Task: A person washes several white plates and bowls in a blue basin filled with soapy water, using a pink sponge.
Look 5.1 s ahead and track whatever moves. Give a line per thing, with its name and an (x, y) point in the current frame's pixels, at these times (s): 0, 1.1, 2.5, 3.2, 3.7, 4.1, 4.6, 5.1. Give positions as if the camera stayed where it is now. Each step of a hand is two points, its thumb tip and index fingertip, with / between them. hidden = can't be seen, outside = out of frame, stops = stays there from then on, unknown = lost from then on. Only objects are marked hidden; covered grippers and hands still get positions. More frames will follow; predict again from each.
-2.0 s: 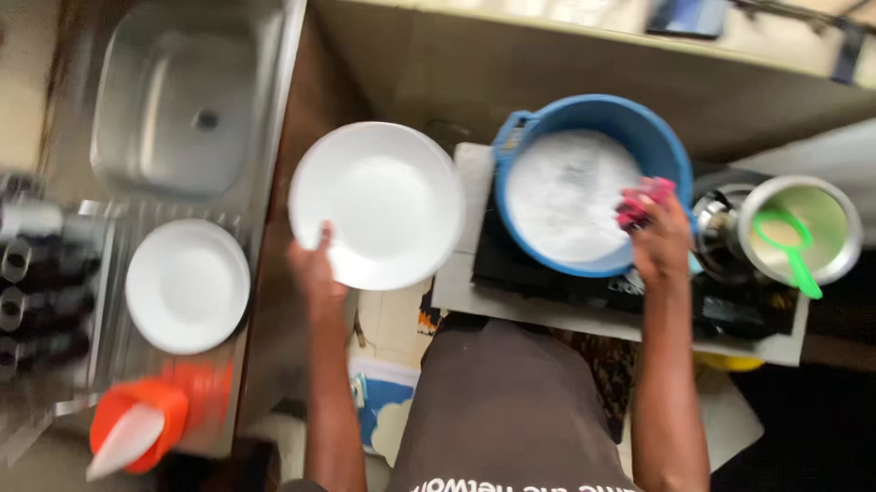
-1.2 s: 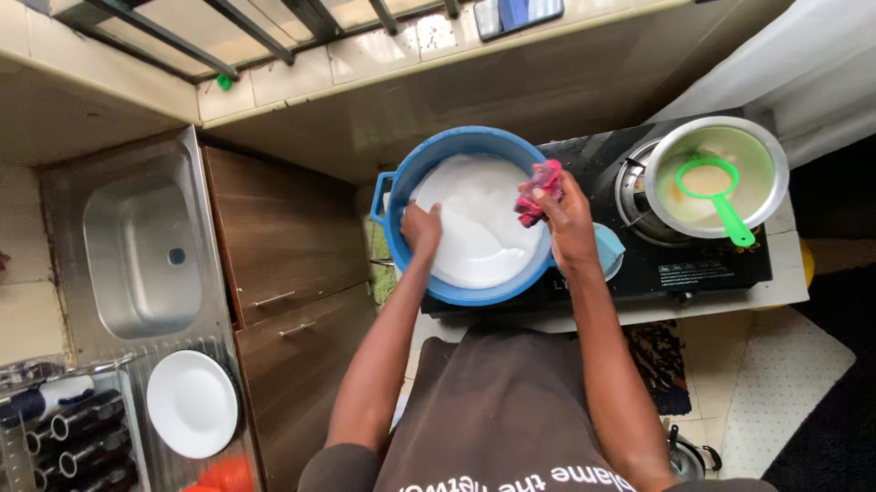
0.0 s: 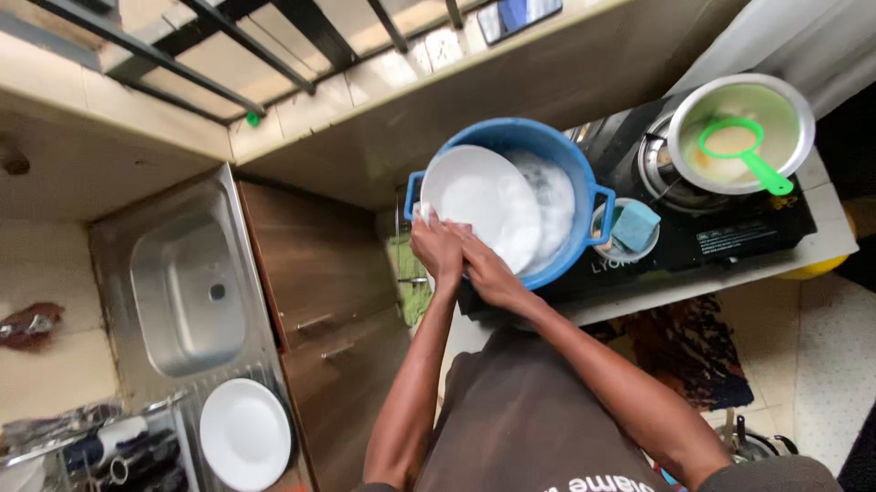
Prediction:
white plate: (479, 208) (485, 215) (487, 214) (485, 225) (477, 219) (477, 217) (468, 214) (461, 220)
pink sponge: (488, 195) (438, 220) (434, 209) (461, 172) (448, 199) (437, 199) (473, 224) (459, 224)
left hand: (438, 215)/(440, 220) (427, 220)/(434, 223) (427, 219)/(431, 215) (426, 226)/(431, 229) (421, 223)/(429, 234) (426, 223)/(431, 230) (405, 214)/(420, 223) (403, 219)/(411, 221)
right hand: (464, 270)/(439, 239) (453, 254)/(443, 225) (452, 225)/(432, 210) (459, 207)/(456, 174) (453, 228)/(442, 202) (443, 229)/(428, 205) (467, 232)/(476, 230) (472, 246)/(459, 223)

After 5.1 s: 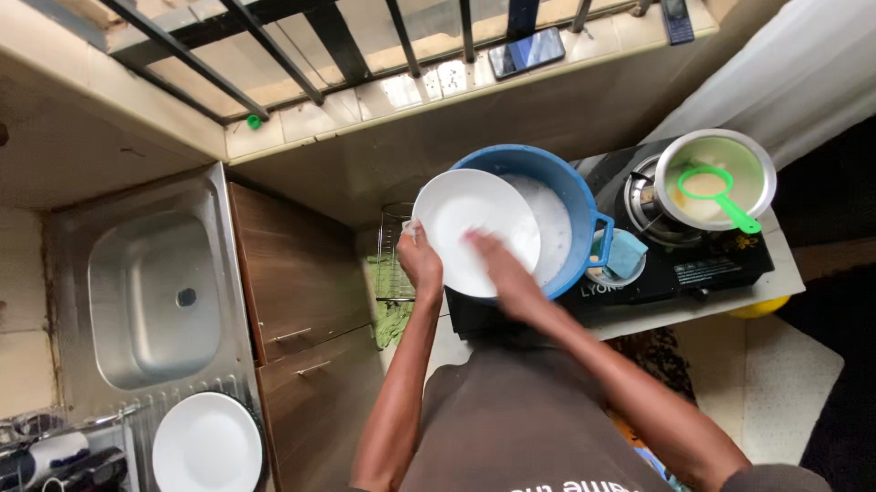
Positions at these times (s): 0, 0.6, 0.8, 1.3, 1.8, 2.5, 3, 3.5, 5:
white plate: (475, 232) (494, 236) (480, 229) (481, 236) (487, 235) (493, 241) (470, 227) (481, 237) (486, 233)
pink sponge: (472, 236) (442, 223) (466, 267) (492, 236) (445, 245) (467, 201) (468, 261) (505, 199) (547, 237)
left hand: (420, 227)/(425, 230) (435, 222)/(445, 229) (422, 223)/(428, 224) (423, 236)/(432, 239) (434, 234)/(440, 241) (432, 236)/(444, 241) (407, 234)/(411, 231) (423, 229)/(427, 231) (445, 250)/(435, 247)
right hand: (484, 259)/(470, 237) (447, 257)/(432, 228) (480, 297)/(467, 269) (497, 266)/(491, 240) (457, 278)/(443, 254) (462, 212)/(467, 232) (477, 288)/(468, 275) (508, 229)/(496, 204) (541, 237)/(543, 241)

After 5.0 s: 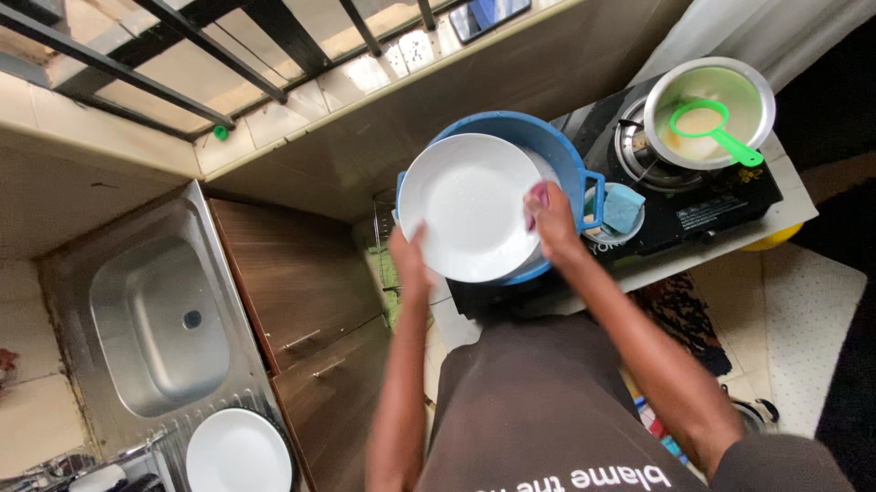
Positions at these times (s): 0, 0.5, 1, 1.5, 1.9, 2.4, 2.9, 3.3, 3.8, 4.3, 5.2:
white plate: (471, 206) (454, 196) (501, 211) (502, 201) (453, 201) (458, 210) (467, 205) (463, 203) (463, 212) (462, 210) (477, 202)
pink sponge: (535, 201) (514, 216) (543, 157) (491, 142) (468, 171) (453, 169) hidden hidden hidden hidden hidden
left hand: (431, 231)/(421, 230) (412, 230)/(410, 229) (522, 282)/(514, 241) (507, 237)/(501, 221) (448, 225)/(437, 207) (446, 227)/(432, 215) (455, 226)/(446, 215) (445, 226)/(438, 216) (442, 232)/(432, 229) (439, 229)/(431, 222) (459, 234)/(455, 223)
right hand: (530, 202)/(532, 205) (505, 215)/(515, 213) (536, 180)/(536, 165) (480, 132)/(483, 148) (484, 169)/(459, 173) (461, 186)/(446, 172) (453, 193)/(436, 184) (453, 238)/(442, 214) (472, 204)/(469, 178) (476, 195)/(494, 175) (494, 147)/(486, 151)

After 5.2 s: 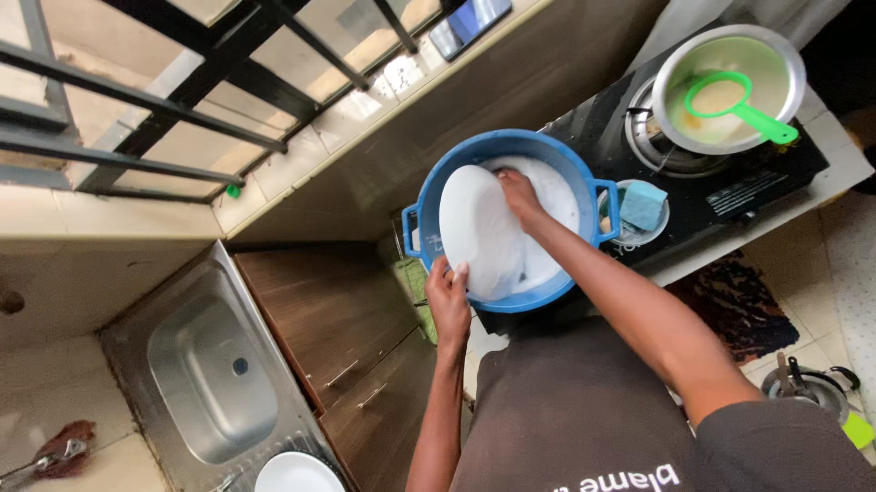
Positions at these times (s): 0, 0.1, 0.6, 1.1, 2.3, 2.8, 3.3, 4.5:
white plate: (480, 232) (484, 231) (480, 239) (477, 232) (486, 233) (475, 235) (482, 236) (511, 198)
left hand: (467, 269)/(462, 256) (482, 283)/(470, 265) (472, 241)/(460, 230) (479, 250)/(463, 236) (478, 256)/(464, 243) (494, 272)/(479, 260) (492, 266)/(479, 255) (451, 209)/(466, 218)
right hand: (491, 167)/(485, 171) (490, 166)/(489, 171) (470, 202)/(467, 206) (481, 197)/(477, 206) (451, 211)/(428, 203) (473, 182)/(464, 176) (486, 200)/(496, 177) (560, 190)/(560, 178)

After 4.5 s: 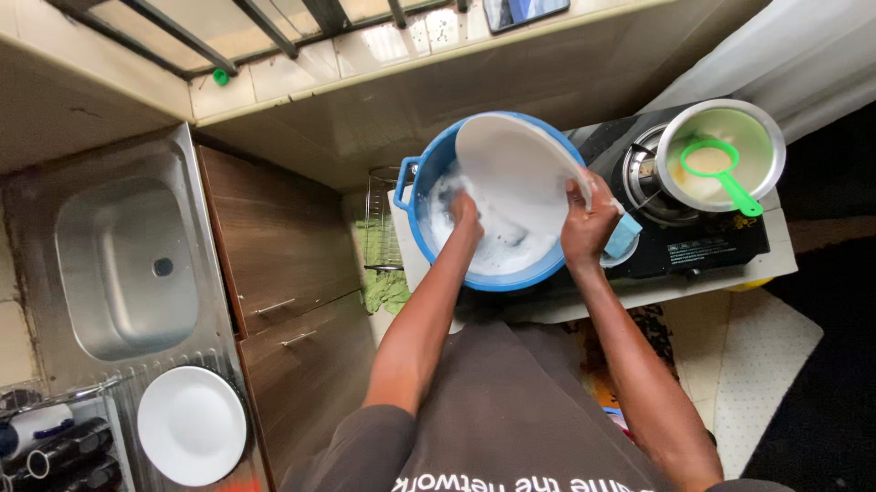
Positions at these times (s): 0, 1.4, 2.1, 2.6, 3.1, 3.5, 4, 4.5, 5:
white plate: (520, 178) (458, 200) (466, 227) (476, 215) (460, 201) (454, 197) (477, 213) (467, 211) (465, 226)
left hand: (452, 174)/(459, 191) (429, 204)/(432, 204) (421, 219)/(419, 216) (438, 211)/(434, 200) (429, 207)/(426, 197) (428, 209)/(427, 193) (438, 212)/(432, 208) (454, 213)/(452, 218) (440, 224)/(443, 230)
right hand: (568, 185)/(571, 175) (458, 208)/(445, 205) (495, 151)/(490, 152) (463, 218)/(452, 212) (502, 178)/(498, 171) (501, 177)/(492, 180) (472, 259)/(470, 259) (467, 178)/(453, 170) (525, 183)/(517, 187)

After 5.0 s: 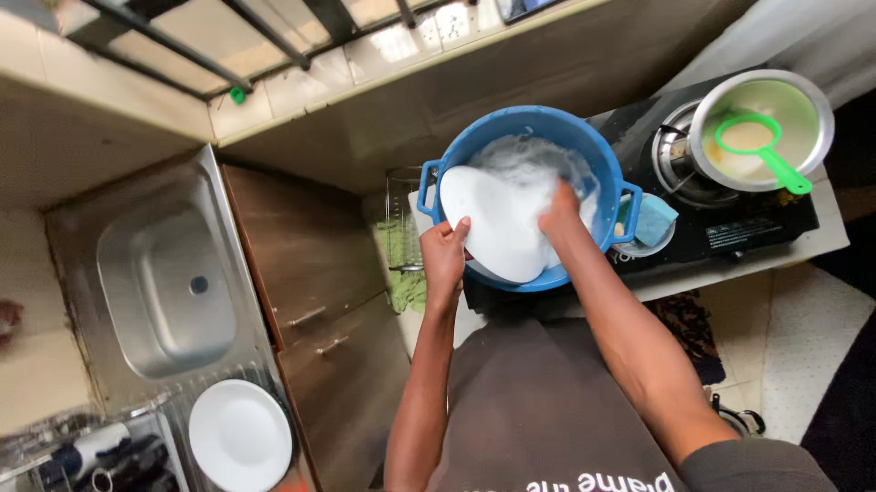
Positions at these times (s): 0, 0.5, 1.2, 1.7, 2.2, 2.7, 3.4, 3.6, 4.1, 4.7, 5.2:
white plate: (493, 224) (495, 202) (537, 173) (537, 181) (507, 163) (195, 236) (166, 314) (169, 303) (169, 269) stops
left hand: (467, 224)/(470, 230) (485, 204)/(486, 210) (477, 208)/(483, 203) (495, 176)/(486, 159) (463, 209)/(458, 210) (182, 291)/(183, 295) (148, 340)/(159, 329) (141, 341)/(140, 339) (172, 410)/(186, 412) (217, 467)/outside (224, 469)/outside
right hand: (551, 174)/(542, 178) (512, 247)/(511, 214) (579, 189)/(576, 179) (604, 182)/(597, 180) (617, 169)/(607, 153) (596, 191)/(588, 182) (477, 234)/(478, 206) (497, 240)/(491, 225) (531, 251)/(525, 226) (526, 242)/(520, 218) (522, 242)/(518, 209)

